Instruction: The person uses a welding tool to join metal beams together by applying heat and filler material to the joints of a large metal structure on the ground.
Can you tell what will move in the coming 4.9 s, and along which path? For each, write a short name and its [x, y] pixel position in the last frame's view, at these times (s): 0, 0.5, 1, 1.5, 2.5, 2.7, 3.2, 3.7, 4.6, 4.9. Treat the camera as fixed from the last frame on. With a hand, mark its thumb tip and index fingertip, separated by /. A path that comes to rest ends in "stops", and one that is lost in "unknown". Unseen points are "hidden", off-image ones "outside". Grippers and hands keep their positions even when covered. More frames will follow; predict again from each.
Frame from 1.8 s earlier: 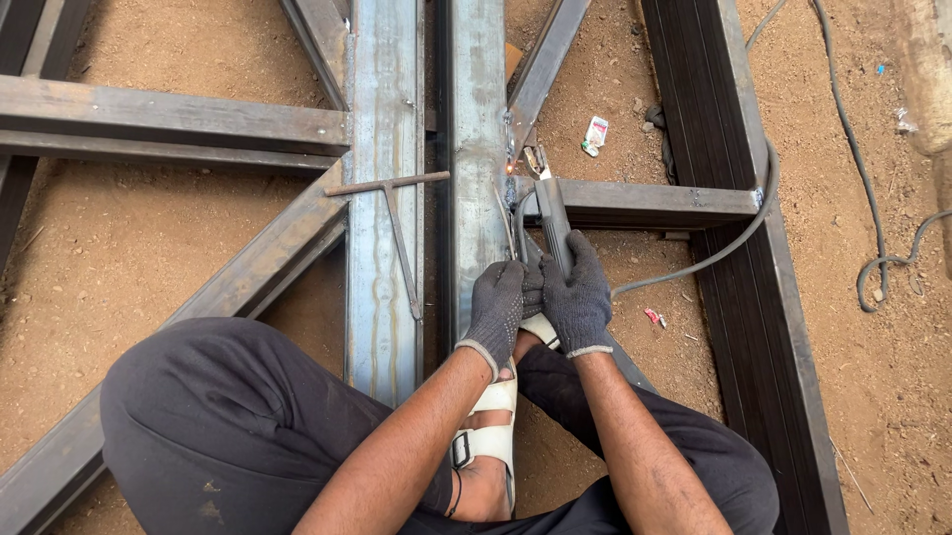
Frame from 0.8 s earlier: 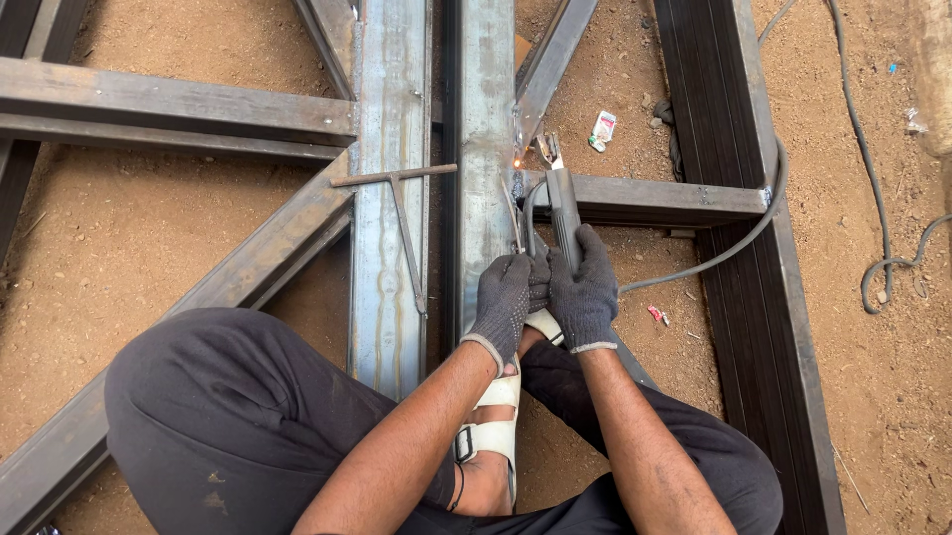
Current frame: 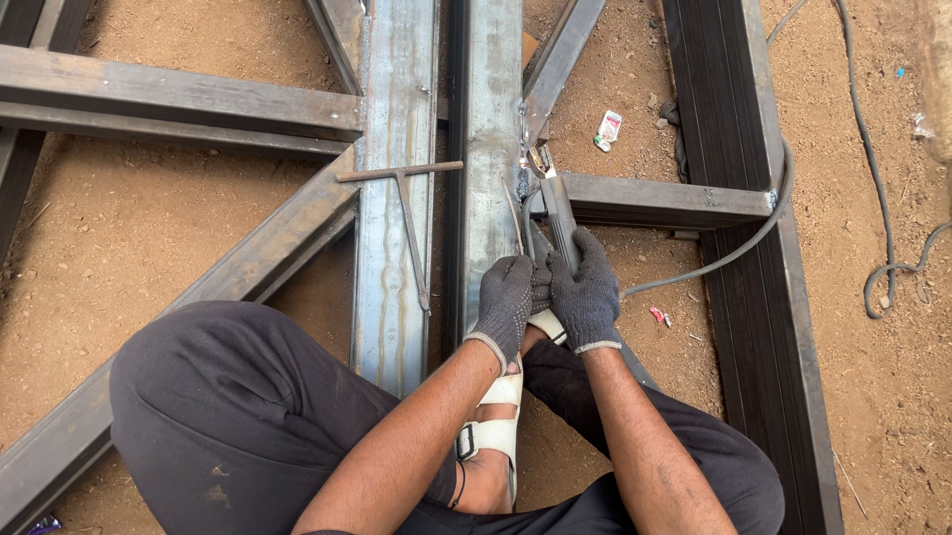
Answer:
welding electrode holder with cable: [558, 213] [564, 201] [559, 206] [566, 201] [556, 205] [557, 183] [553, 180] [552, 180] [551, 183] [564, 178]
left hand: [525, 259]/[536, 265] [526, 253]/[536, 257] [522, 255]/[533, 259] [526, 248]/[536, 253] [520, 245]/[531, 246] stops
right hand: [553, 258]/[580, 233] [557, 242]/[588, 220] [552, 250]/[581, 227] [557, 241]/[588, 220] [548, 233]/[572, 212] [551, 224]/[578, 205] [546, 217]/[575, 199] [547, 218]/[571, 201] [550, 220]/[574, 202] [555, 218]/[584, 202]

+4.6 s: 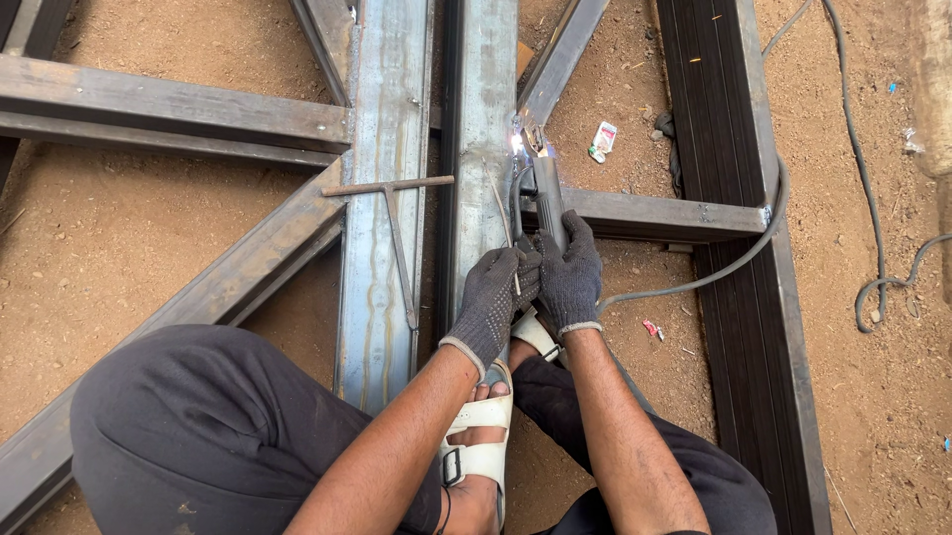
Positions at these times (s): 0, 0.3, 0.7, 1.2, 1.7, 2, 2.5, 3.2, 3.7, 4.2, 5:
welding electrode holder with cable: [547, 198] [560, 194] [547, 202] [562, 169] [551, 174] [550, 175] [549, 180] [556, 203] [549, 206] [550, 211] [548, 215]
short bent welding rod: [507, 230] [507, 221] [507, 232] [513, 221] [515, 226] [514, 227] [515, 227] [525, 239] [522, 245] stops
left hand: [513, 254]/[524, 257] [514, 256]/[524, 256] [514, 258]/[524, 257] [521, 255]/[532, 257] [523, 258]/[534, 264] [523, 258]/[534, 263] [523, 259]/[534, 265] [530, 275]/[540, 277] [531, 277]/[541, 279] stops
right hand: [545, 235]/[570, 217] [550, 234]/[580, 218] [546, 239]/[571, 222] [554, 211]/[582, 195] [549, 211]/[575, 195] [546, 212]/[572, 197] [547, 216]/[571, 201] [558, 241]/[580, 225] [553, 245]/[575, 227] [552, 246]/[574, 229] [552, 256]/[572, 237]

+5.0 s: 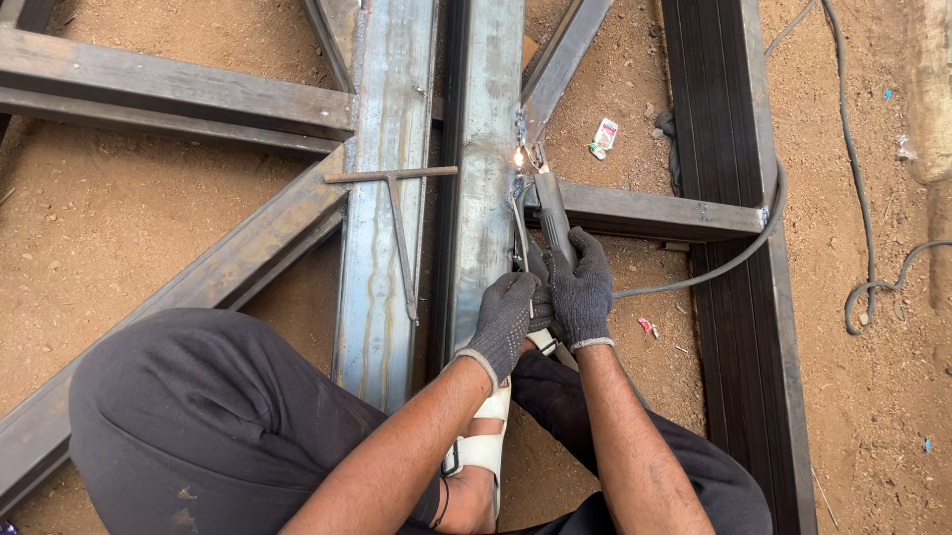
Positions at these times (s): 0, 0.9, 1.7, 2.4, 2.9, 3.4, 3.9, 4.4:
welding electrode holder with cable: [552, 213] [551, 216] [551, 219] [553, 224] [553, 224] [551, 225] [627, 193] [567, 266]
right hand: [554, 253]/[575, 235] [554, 255]/[575, 240] [554, 261]/[574, 245] [555, 260]/[573, 250] [552, 262]/[576, 248] [551, 263]/[574, 252] [619, 227]/[645, 221] [567, 300]/[591, 286]

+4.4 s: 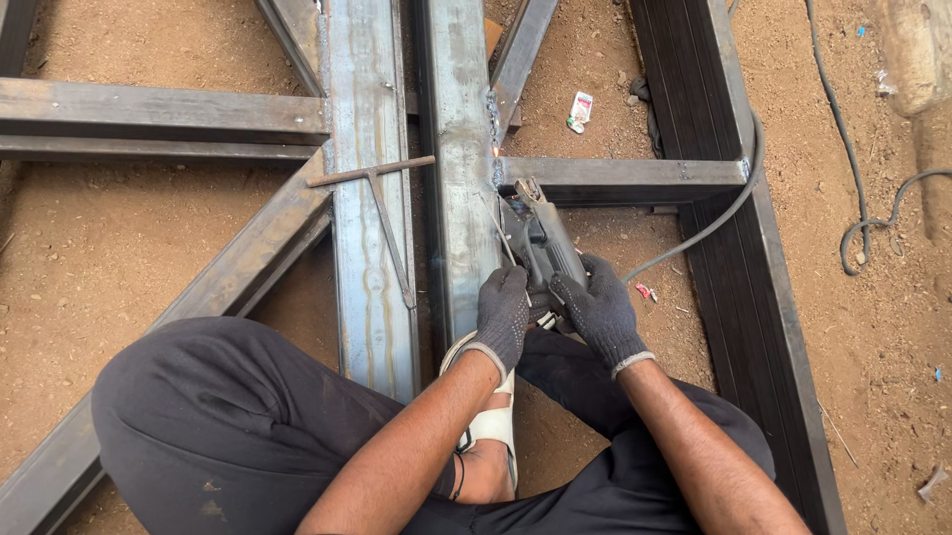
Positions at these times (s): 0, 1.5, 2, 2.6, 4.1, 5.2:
left hand: [520, 265]/[529, 268] [516, 271]/[528, 280] [514, 273]/[526, 283] [512, 275]/[523, 284] [521, 276]/[532, 286] [519, 286]/[530, 295]

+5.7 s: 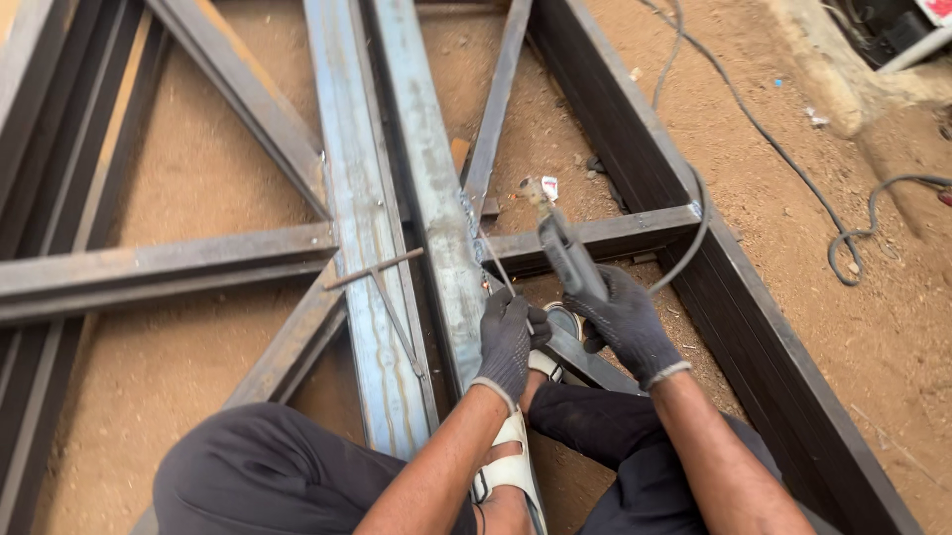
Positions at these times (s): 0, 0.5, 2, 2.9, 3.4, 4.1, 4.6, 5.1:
welding electrode holder with cable: [567, 251] [734, 244] [792, 274] hidden hidden [763, 158] [757, 247] [663, 231]
short bent welding rod: [497, 263] hidden [782, 253] hidden hidden hidden [752, 203] [632, 211]
long straight welding rod: hidden hidden [793, 363] [760, 288] [787, 255] [856, 172] [777, 203] [612, 223]
left hand: [525, 301]/[529, 293] [714, 255]/[710, 255] [774, 270]/[760, 274] [769, 322]/[754, 314] unknown
right hand: [566, 300]/[580, 285] [760, 289]/[766, 259] [806, 385]/[812, 390] [766, 452]/[765, 456] [767, 382]/[764, 383] [809, 218]/[786, 220] [750, 278]/[725, 279] [635, 307]/[639, 288]

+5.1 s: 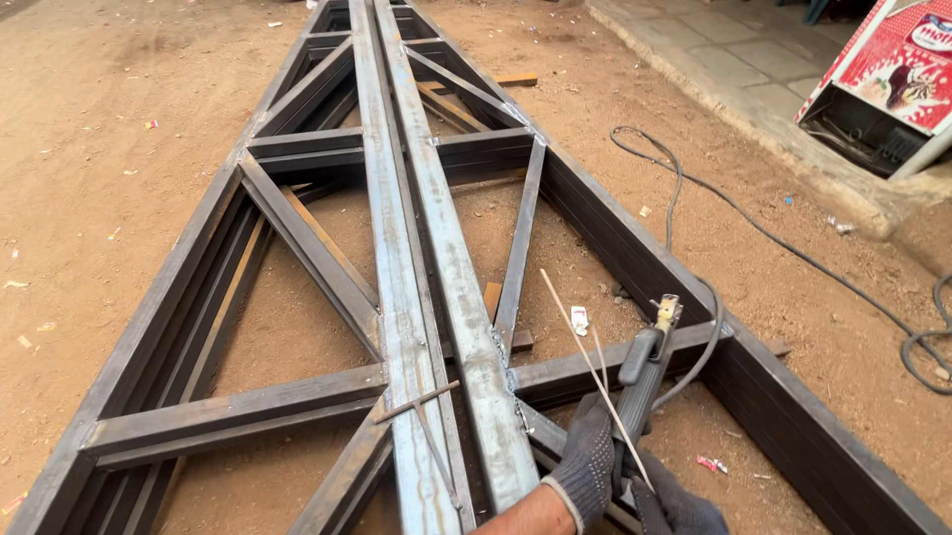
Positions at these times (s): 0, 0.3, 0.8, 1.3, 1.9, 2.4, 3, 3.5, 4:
welding electrode holder with cable: [643, 379] [579, 359] [655, 406] [672, 398] [665, 394] [628, 415] [811, 358] [593, 406] [595, 415]
short bent welding rod: [601, 361] [616, 367] [641, 376] [739, 431] [577, 409] [501, 398] [503, 401] [475, 379] [478, 386]
long straight welding rod: [592, 372] [537, 355] [723, 418] [759, 417] [707, 429] [522, 437] [523, 440] [464, 438] [439, 459]
left hand: [603, 389]/[620, 393] [555, 393]/[565, 386] [623, 423]/[624, 432] [679, 446]/[674, 436] [639, 399]/[637, 403] [496, 422]/[482, 419] [498, 425]/[486, 425] [469, 408]/[459, 417] [468, 417]/[459, 426]
right hand: [639, 480]/[643, 448] [583, 484]/[584, 453] [662, 419]/[648, 423] [712, 411]/[668, 419] [708, 416]/[663, 420] [619, 431]/[642, 419] [797, 417]/[842, 368] [595, 447]/[610, 415] [588, 456]/[620, 425]

